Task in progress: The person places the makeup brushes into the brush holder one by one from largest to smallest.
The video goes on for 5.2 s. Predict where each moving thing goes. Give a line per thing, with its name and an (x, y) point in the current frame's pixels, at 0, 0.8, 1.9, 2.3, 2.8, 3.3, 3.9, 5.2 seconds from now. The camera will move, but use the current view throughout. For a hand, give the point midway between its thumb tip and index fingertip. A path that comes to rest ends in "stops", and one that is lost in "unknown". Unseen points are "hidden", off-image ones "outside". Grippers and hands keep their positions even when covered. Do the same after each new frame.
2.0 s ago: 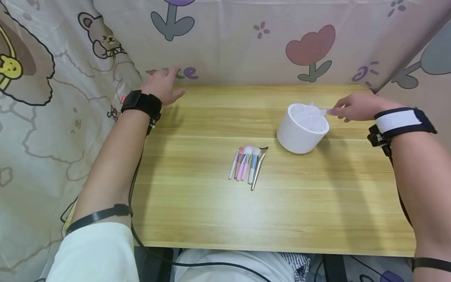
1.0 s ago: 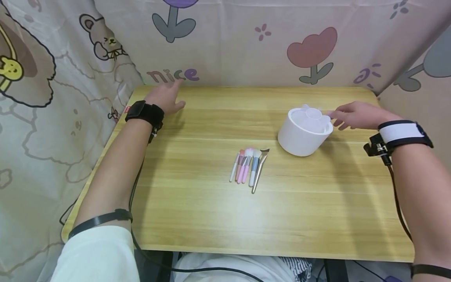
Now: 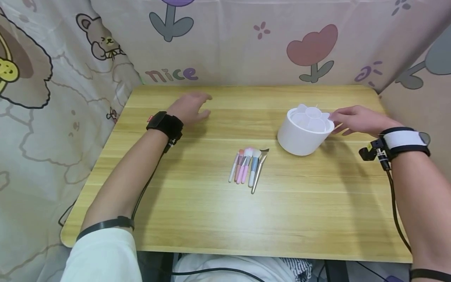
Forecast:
gold fan makeup brush: (259, 168) (259, 168) (259, 168) (259, 168) (263, 170) (264, 170) (264, 171) (277, 165)
left hand: (212, 104) (227, 123) (254, 150) (264, 162) (269, 169) (270, 170) stops

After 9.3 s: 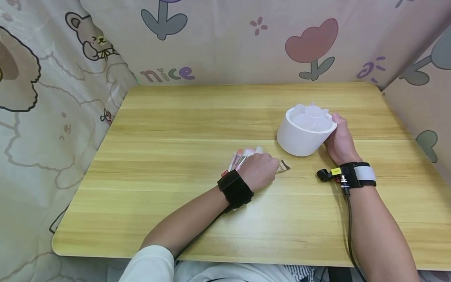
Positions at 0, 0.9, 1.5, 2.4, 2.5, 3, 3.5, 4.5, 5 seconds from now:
gold fan makeup brush: (280, 168) (281, 168) (280, 167) (280, 167) (280, 167) (284, 165) (292, 151) (305, 115) (310, 115)
left hand: (273, 173) (273, 173) (273, 172) (273, 172) (273, 172) (276, 173) (290, 160) (315, 115) (318, 114)
right hand: (329, 114) (332, 114) (337, 112) stops

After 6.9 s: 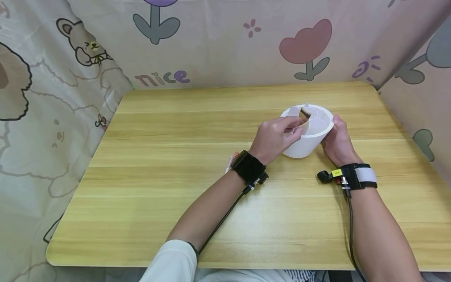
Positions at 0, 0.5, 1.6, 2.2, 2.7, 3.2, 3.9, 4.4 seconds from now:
gold fan makeup brush: (302, 120) (302, 121) (294, 117) (290, 118) (290, 120) (294, 121) stops
left hand: (307, 124) (304, 125) (300, 124) (295, 124) (292, 127) (279, 150) (261, 156) (263, 164)

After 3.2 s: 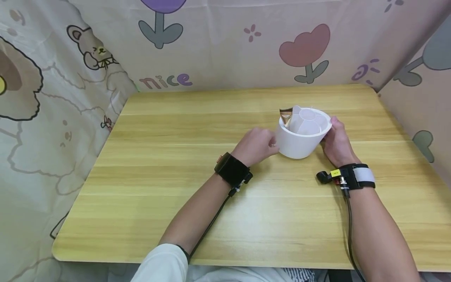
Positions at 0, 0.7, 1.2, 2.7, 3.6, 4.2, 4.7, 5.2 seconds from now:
blue-handled makeup brush with cream bristles: hidden (247, 168) (251, 167) (272, 143) (281, 129) (284, 122) (283, 119) (286, 117)
left hand: (278, 150) (260, 156) (262, 164) (276, 147) (285, 133) (289, 125) (288, 121) (292, 118)

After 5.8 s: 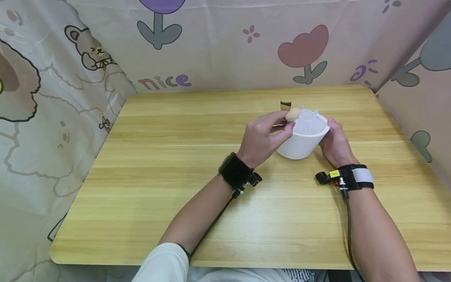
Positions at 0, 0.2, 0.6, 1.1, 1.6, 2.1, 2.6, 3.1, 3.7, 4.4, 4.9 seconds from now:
blue-handled makeup brush with cream bristles: (290, 117) (292, 117) (289, 115) (289, 113) (289, 117) (289, 121) (293, 127) stops
left hand: (297, 119) (297, 119) (296, 117) (296, 114) (296, 118) (295, 122) (294, 122) (288, 119) (282, 129) (267, 153) (256, 160)

